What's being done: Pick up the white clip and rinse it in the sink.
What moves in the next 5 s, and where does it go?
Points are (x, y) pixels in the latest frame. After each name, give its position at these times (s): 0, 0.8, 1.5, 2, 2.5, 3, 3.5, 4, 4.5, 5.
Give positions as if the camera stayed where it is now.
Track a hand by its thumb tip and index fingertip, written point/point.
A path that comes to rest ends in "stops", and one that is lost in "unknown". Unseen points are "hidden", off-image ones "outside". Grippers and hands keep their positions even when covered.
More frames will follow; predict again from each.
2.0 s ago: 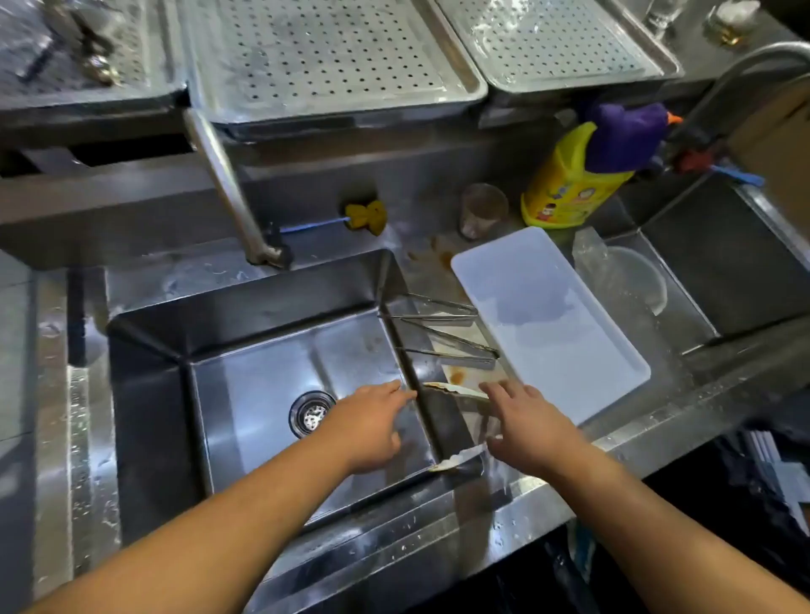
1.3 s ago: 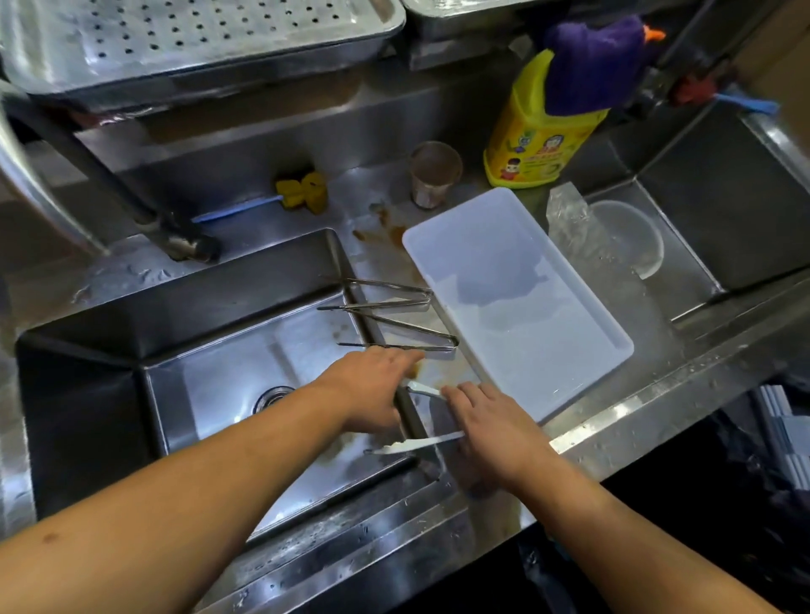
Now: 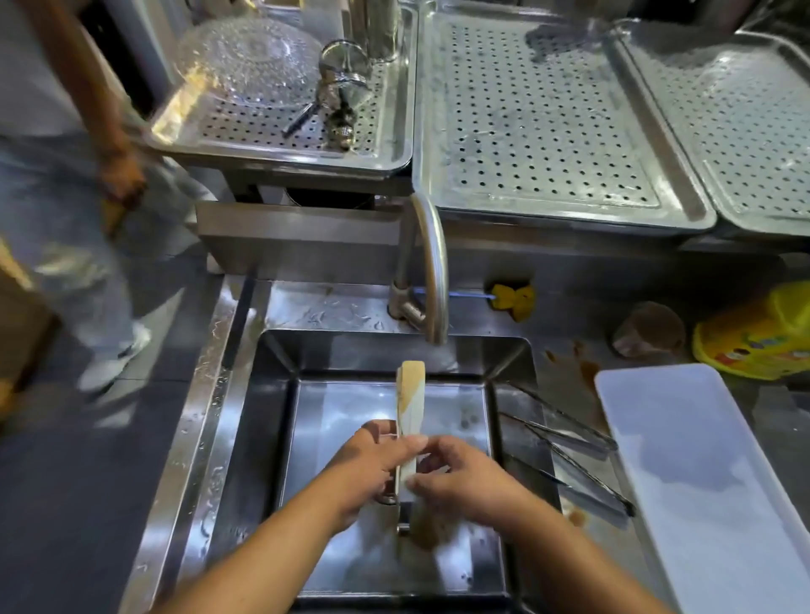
white tongs: (408, 437) (363, 435) (360, 426) (372, 422) (390, 431) (387, 428) (384, 441) (386, 439) (389, 430) (404, 422)
left hand: (425, 441)/(407, 436) (394, 431)/(342, 403) (395, 420)/(338, 401) (409, 416)/(359, 412) (414, 437)/(411, 440) (419, 430)/(390, 427) (415, 440)/(391, 435) (414, 447)/(398, 438) (415, 434)/(398, 429) (398, 393)/(394, 407)
right hand: (412, 485)/(415, 461) (421, 291)/(416, 304) unknown

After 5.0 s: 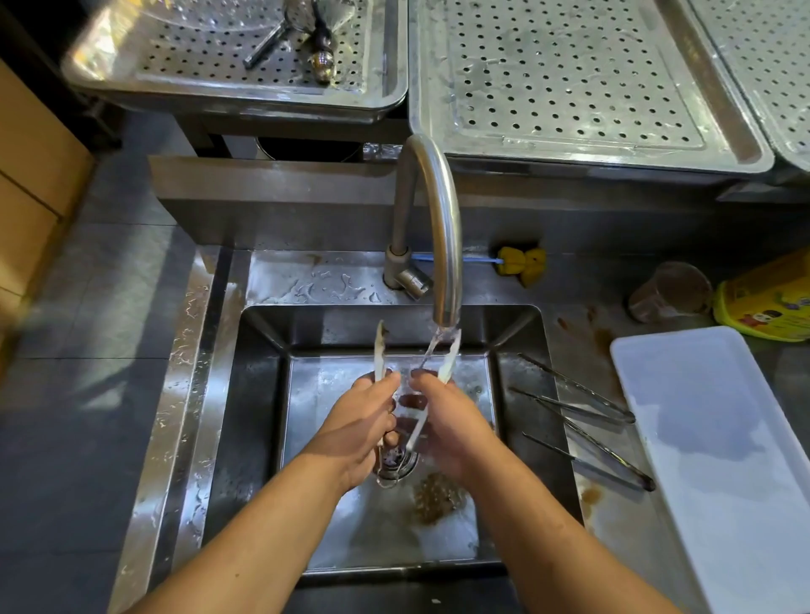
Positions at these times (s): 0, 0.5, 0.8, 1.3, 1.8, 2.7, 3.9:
white tongs: (408, 405) (450, 408) (454, 411) (459, 402) (408, 370) (455, 395) (366, 359)
left hand: (399, 374)/(395, 390) (432, 409)/(435, 403) (424, 372)/(427, 379) (444, 395)/(444, 397) (400, 353)/(406, 358) (423, 373)/(423, 372) (349, 350)/(349, 349)
right hand: (409, 383)/(399, 390) (434, 416)/(413, 413) (444, 436)/(425, 426) (447, 394)/(426, 405) (412, 366)/(421, 392) (443, 417)/(452, 410) (406, 347)/(400, 352)

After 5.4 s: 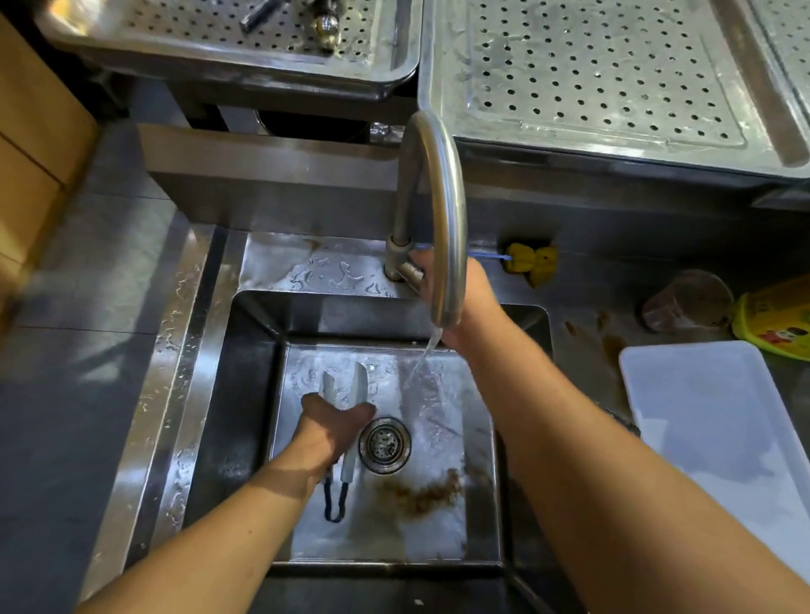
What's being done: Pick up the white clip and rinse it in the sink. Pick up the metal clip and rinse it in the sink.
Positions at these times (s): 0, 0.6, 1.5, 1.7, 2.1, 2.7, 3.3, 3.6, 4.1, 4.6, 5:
white tongs: (340, 443) (312, 476) (310, 482) (313, 464) (313, 493) stops
metal tongs: (589, 406) (589, 406) (589, 406) (589, 406) (589, 406) (589, 406) (589, 406) (591, 407) (434, 398) (359, 407) (353, 412)
left hand: (372, 403)/(320, 403) (342, 457)/(292, 437) (342, 459)/(282, 448) (346, 434)/(315, 423) (380, 338)/(365, 282) (377, 347)/(374, 279) (370, 346)/(375, 287) (370, 347)/(375, 288) (430, 376)/(433, 398) (377, 383)/(374, 394) (378, 392)/(375, 402)
right hand: (413, 269)/(413, 266) (444, 351)/(456, 283) (439, 349)/(441, 280) (446, 343)/(448, 272) (451, 337)/(447, 279) (433, 427)/(435, 388) (590, 433)/(595, 400) (594, 426)/(599, 407) (418, 428)/(438, 407) (423, 260)/(432, 269) (438, 267)/(434, 273)

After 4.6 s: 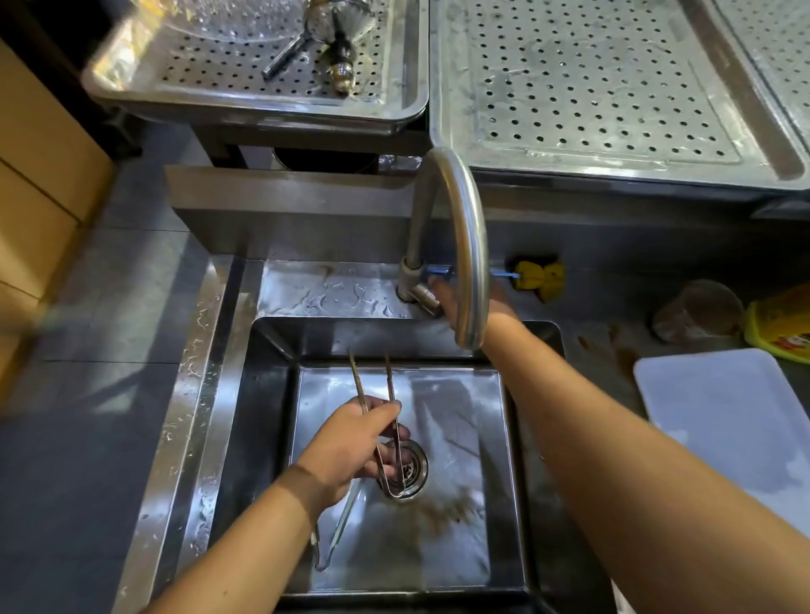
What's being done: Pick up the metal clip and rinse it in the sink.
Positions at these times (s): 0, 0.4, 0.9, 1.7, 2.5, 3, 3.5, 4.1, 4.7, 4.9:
metal tongs: (383, 427) (379, 432) (400, 434) (414, 449) (427, 442) (456, 475) (442, 450) (460, 438) (443, 436) (428, 440)
left hand: (396, 403)/(393, 414) (397, 412)/(394, 423) (416, 432)/(422, 440) (425, 433)/(435, 445) (437, 447)/(426, 438) (446, 406)/(440, 419) (410, 386)/(427, 394) (444, 433)/(447, 449) (446, 399)/(452, 427) (437, 412)/(440, 436)
right hand: (435, 281)/(444, 289) (449, 287)/(445, 292) (408, 406)/(405, 402) (414, 414)/(411, 424) (431, 426)/(403, 434) (440, 435)/(424, 463) (431, 428)/(410, 441) (462, 426)/(439, 458) (435, 422)/(426, 447) (444, 390)/(450, 394)

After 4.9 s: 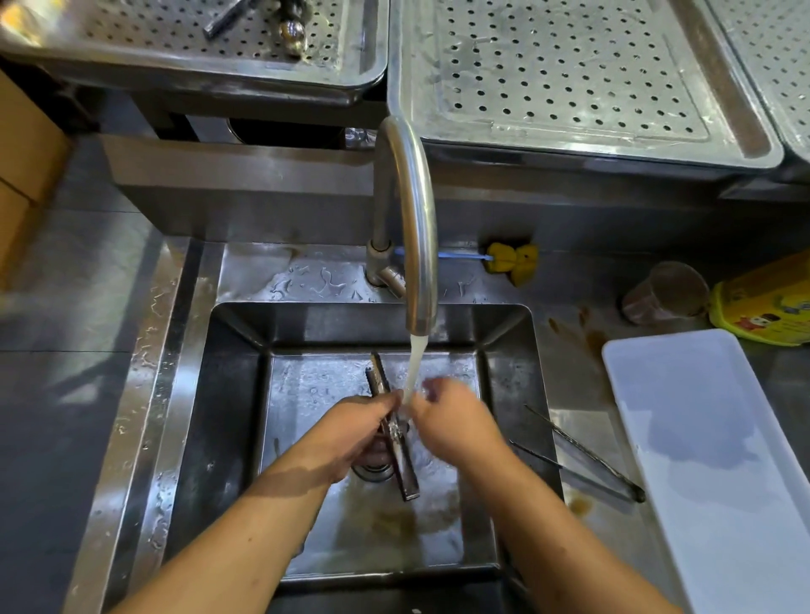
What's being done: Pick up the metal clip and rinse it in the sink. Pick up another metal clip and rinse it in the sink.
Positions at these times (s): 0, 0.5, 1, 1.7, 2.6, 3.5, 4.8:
metal tongs: (392, 428) (333, 460) (305, 460) (302, 459) hidden (305, 471) (305, 471)
metal tongs: (582, 461) (582, 461) (582, 461) (582, 461) (582, 461) (582, 461) (361, 391)
left hand: (405, 398)/(409, 422) (361, 429)/(334, 443) (331, 435)/(299, 436) (329, 434)/(308, 445) (367, 350)/(348, 312) (368, 350)/(374, 284) (373, 373)/(391, 382)
right hand: (411, 376)/(418, 379) (433, 314)/(427, 289) (430, 340)/(432, 278) (421, 348)/(431, 281) (429, 345)/(430, 275) (503, 472)/(499, 420) (372, 401)/(366, 381)

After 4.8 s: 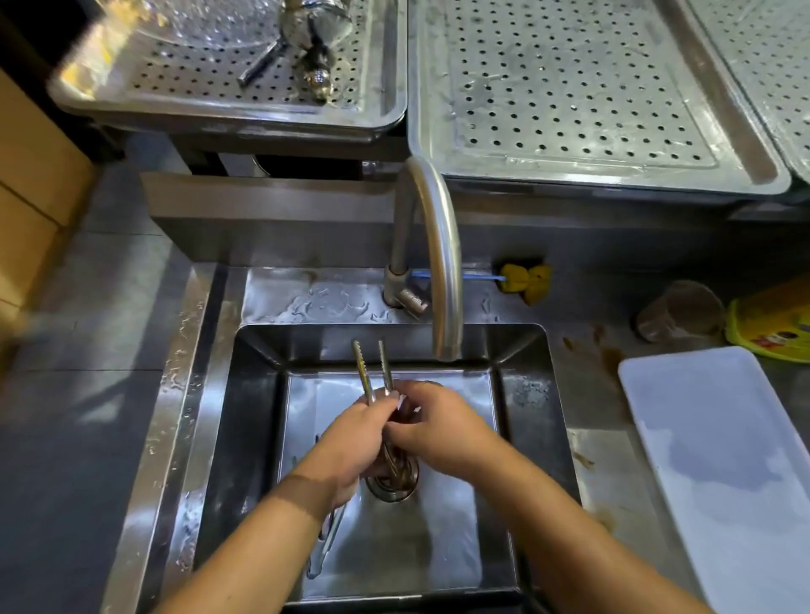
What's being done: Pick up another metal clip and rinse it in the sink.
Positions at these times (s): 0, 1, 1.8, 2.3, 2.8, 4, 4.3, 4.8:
metal tongs: (382, 411) (378, 431) (388, 445) (396, 446) (395, 448) (400, 445) (396, 447) (422, 466)
left hand: (393, 393)/(410, 402) (392, 401)/(399, 419) (391, 392)/(408, 445) (394, 393)/(418, 456) (395, 398)/(420, 460) (409, 424)/(405, 466) (396, 429)/(394, 464) (422, 431)/(414, 451)
right hand: (394, 422)/(387, 401) (428, 288)/(424, 302) (405, 397)/(398, 413) (399, 406)/(393, 418) (406, 408)/(399, 424) (409, 385)/(398, 419) (413, 402)/(403, 423) (409, 460)/(387, 475)

